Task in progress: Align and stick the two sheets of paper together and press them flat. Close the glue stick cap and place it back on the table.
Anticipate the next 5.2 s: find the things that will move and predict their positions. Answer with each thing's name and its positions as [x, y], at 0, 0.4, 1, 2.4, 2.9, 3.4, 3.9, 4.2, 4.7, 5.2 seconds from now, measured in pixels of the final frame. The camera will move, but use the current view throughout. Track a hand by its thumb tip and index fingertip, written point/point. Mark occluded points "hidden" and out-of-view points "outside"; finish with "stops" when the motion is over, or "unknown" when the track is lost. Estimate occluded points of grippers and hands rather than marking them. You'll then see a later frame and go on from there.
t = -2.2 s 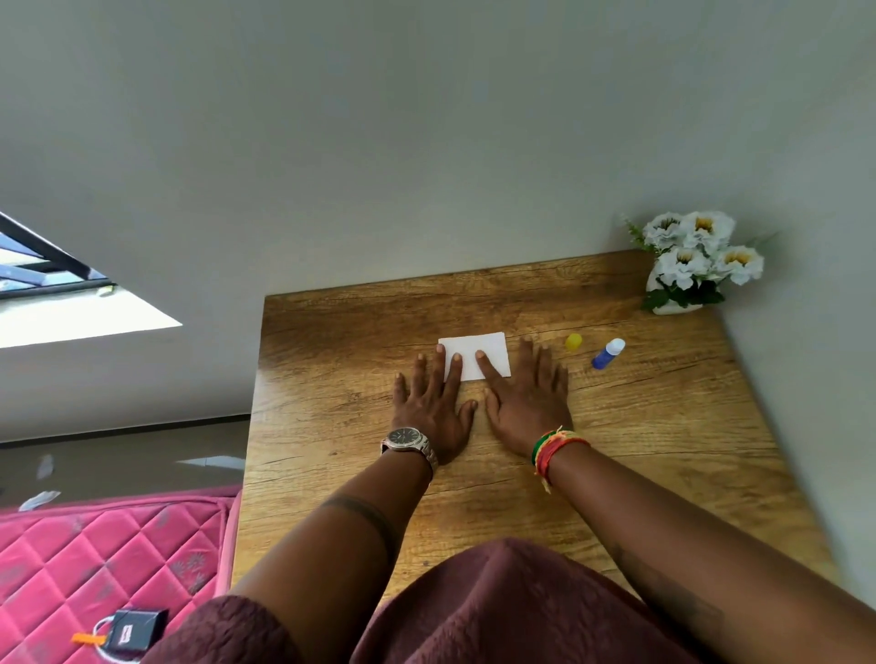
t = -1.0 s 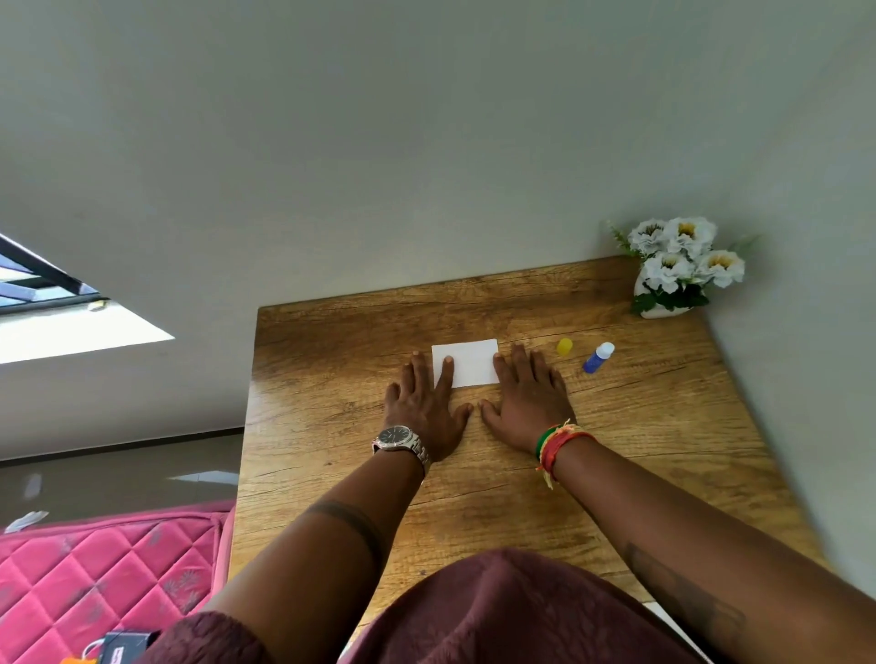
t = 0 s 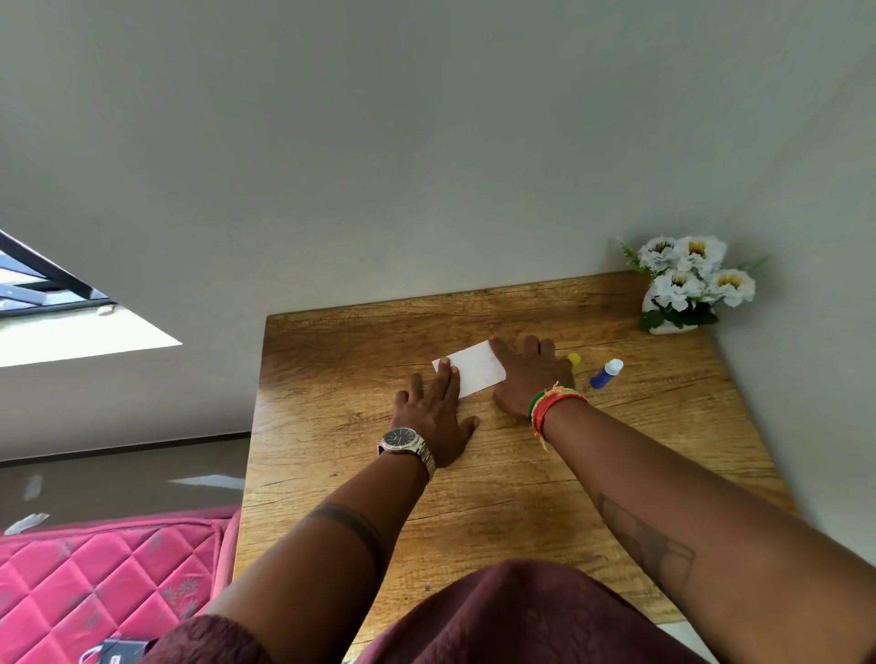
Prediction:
white paper sheets stuck together: [471, 368] [469, 369] [470, 369] [471, 367] [473, 367] [473, 366] [502, 338] [509, 348] stops
blue glue stick: [606, 372] [606, 372] [606, 372] [606, 372] [606, 372] [606, 372] [606, 372] [606, 372] [606, 373] [530, 305]
left hand: [478, 418]/[454, 366] [477, 419]/[454, 366] [477, 418]/[451, 365] [468, 417]/[450, 379] [462, 414]/[452, 381] [466, 403]/[454, 384] [487, 375]/[482, 362] [542, 371]/[540, 366] [568, 371]/[567, 369] [527, 323]/[526, 299]
right hand: [499, 387]/[498, 337] [500, 396]/[489, 340] [500, 402]/[485, 347] [501, 409]/[483, 364] [506, 417]/[490, 366] [498, 413]/[486, 371] [518, 376]/[518, 350] [563, 383]/[566, 386] [596, 379]/[611, 374] [520, 315]/[516, 311]

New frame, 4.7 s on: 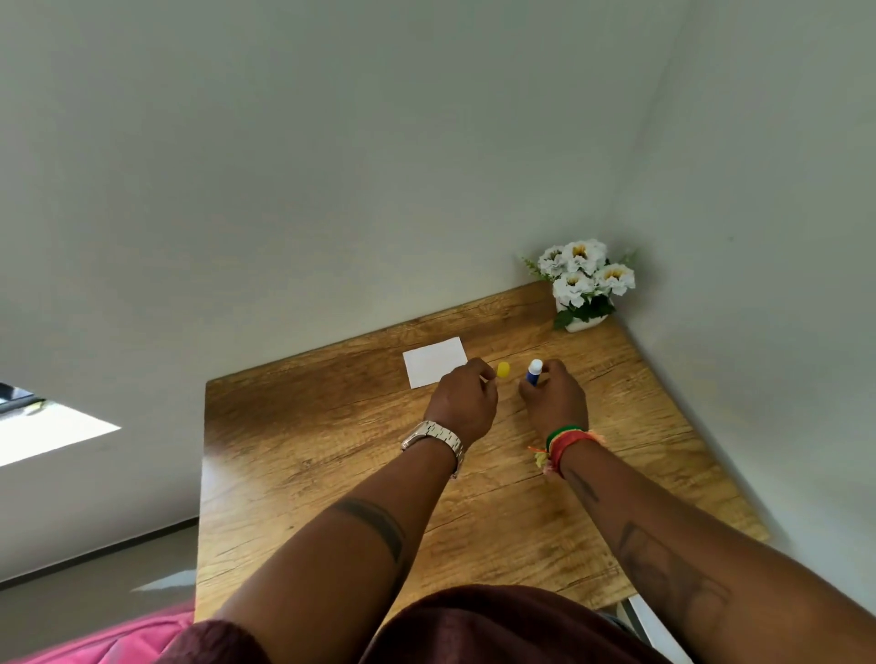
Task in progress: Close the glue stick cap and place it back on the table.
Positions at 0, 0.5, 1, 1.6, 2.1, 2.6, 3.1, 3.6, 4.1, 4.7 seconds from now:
blue glue stick: [532, 374] [442, 324] [397, 292] [395, 274] [405, 275] [402, 277] [403, 281] [408, 287] [413, 309] [446, 365]
left hand: [492, 378]/[493, 376] [442, 341]/[439, 320] [398, 306]/[403, 292] [399, 289]/[409, 274] [413, 277]/[404, 265] [409, 278]/[402, 265] [407, 284]/[405, 272] [413, 291]/[408, 277] [417, 311]/[412, 296] [453, 378]/[445, 361]
right hand: [523, 381]/[537, 374] [432, 334]/[429, 332] [412, 314]/[403, 301] [407, 309]/[399, 305] [398, 313]/[409, 305] [408, 308]/[403, 300] [405, 311]/[401, 305] [403, 319]/[414, 314] [409, 348]/[418, 327] [489, 379]/[489, 367]

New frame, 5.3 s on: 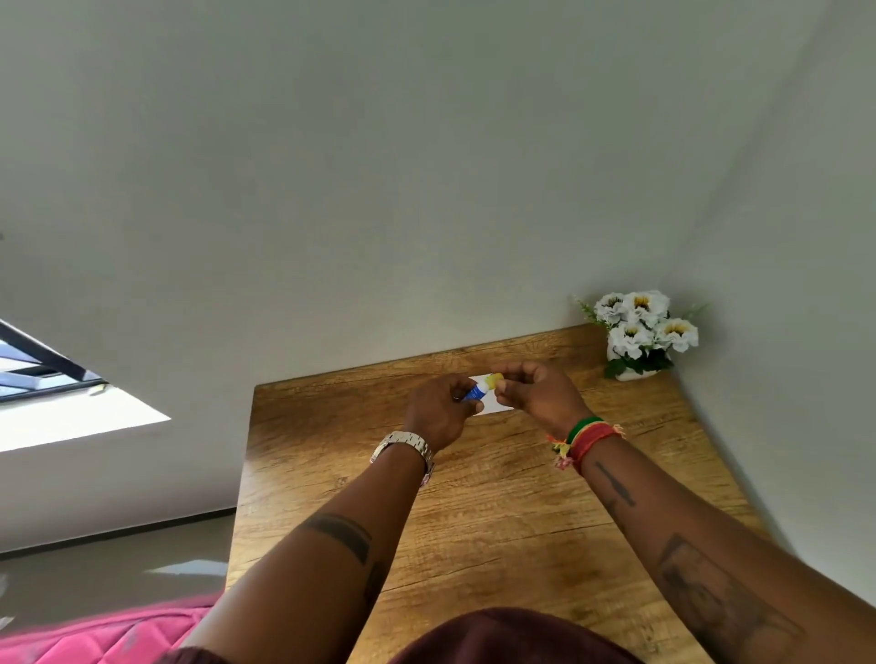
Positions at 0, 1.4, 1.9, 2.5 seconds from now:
blue glue stick: [475, 393] [476, 377] [555, 376] [558, 381]
yellow glue stick cap: [494, 381] [477, 351] [558, 362] [562, 369]
left hand: [481, 403]/[474, 388] [482, 377]/[478, 366] [521, 378]/[517, 375] [506, 386]/[513, 379]
right hand: [500, 387]/[493, 372] [479, 393]/[482, 352] [548, 388]/[553, 380] [555, 395]/[574, 381]

